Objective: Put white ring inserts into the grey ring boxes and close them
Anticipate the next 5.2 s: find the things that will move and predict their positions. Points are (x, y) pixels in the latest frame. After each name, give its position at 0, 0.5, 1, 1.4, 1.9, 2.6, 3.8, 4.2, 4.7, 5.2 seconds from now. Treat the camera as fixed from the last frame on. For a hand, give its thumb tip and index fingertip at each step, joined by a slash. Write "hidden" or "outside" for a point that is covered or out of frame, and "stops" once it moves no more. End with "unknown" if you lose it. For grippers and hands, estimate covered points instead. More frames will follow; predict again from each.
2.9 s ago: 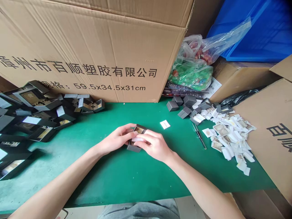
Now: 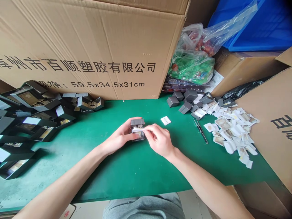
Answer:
left hand: (140, 134)/(142, 120) (141, 133)/(143, 122) (140, 132)/(143, 125) (139, 134)/(142, 126) (137, 133)/(137, 124) (133, 128)/(139, 123) (136, 130)/(141, 123) (135, 130)/(141, 123) (135, 130)/(141, 121) (136, 130)/(142, 121)
right hand: (146, 131)/(144, 133) (145, 132)/(143, 134) (143, 132)/(144, 135) (142, 133)/(144, 136) (144, 131)/(146, 129) (143, 131)/(141, 125) (145, 129)/(141, 124) (143, 129)/(141, 126) (146, 129)/(140, 124) (145, 129)/(141, 122)

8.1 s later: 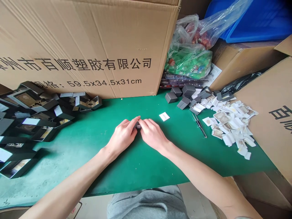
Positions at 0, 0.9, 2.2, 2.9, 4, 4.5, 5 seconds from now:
grey hinged ring box: (138, 126) (138, 126) (134, 117) (135, 121) (140, 127) (145, 132) (144, 130)
white square ring insert: (164, 116) (164, 116) (151, 123) (145, 117) (143, 121) hidden hidden
left hand: (133, 128)/(139, 118) (135, 127)/(141, 116) (134, 123)/(132, 109) (138, 128)/(135, 113) (143, 138)/(140, 118) (148, 146)/(144, 121) (147, 141)/(144, 120)
right hand: (142, 126)/(138, 122) (142, 125)/(138, 119) (154, 121)/(151, 119) (152, 119)/(149, 118) (148, 121)/(145, 115) (150, 123)/(148, 124) (147, 122)/(145, 119)

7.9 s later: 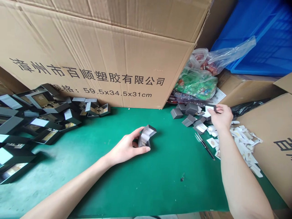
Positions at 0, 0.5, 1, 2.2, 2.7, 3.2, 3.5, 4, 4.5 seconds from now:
grey box piece with white flap: (211, 109) (247, 125) hidden (264, 138) (274, 178) (257, 139) (269, 148) (278, 152) outside
right hand: (208, 110)/(215, 107) (247, 128)/(249, 128) unknown

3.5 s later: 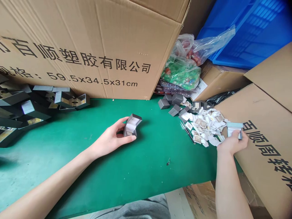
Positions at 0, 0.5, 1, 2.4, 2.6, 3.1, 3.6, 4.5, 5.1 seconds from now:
grey box piece with white flap: (235, 130) (241, 132) (269, 121) (205, 110) (205, 110) (205, 110) (205, 110) (204, 108) (203, 108)
right hand: (234, 131)/(238, 131) (239, 131)/(245, 131) (249, 119)/(247, 117) unknown

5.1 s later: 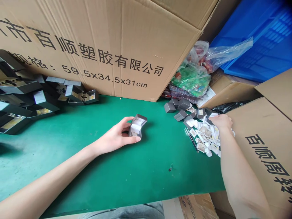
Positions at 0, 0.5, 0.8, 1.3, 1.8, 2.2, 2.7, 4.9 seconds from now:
right hand: (209, 118)/(212, 119) (211, 118)/(214, 120) (216, 118)/(220, 119) (214, 119)/(212, 118) (213, 118)/(211, 118) (215, 118)/(214, 117) (219, 121)/(218, 118) (217, 116)/(221, 111)

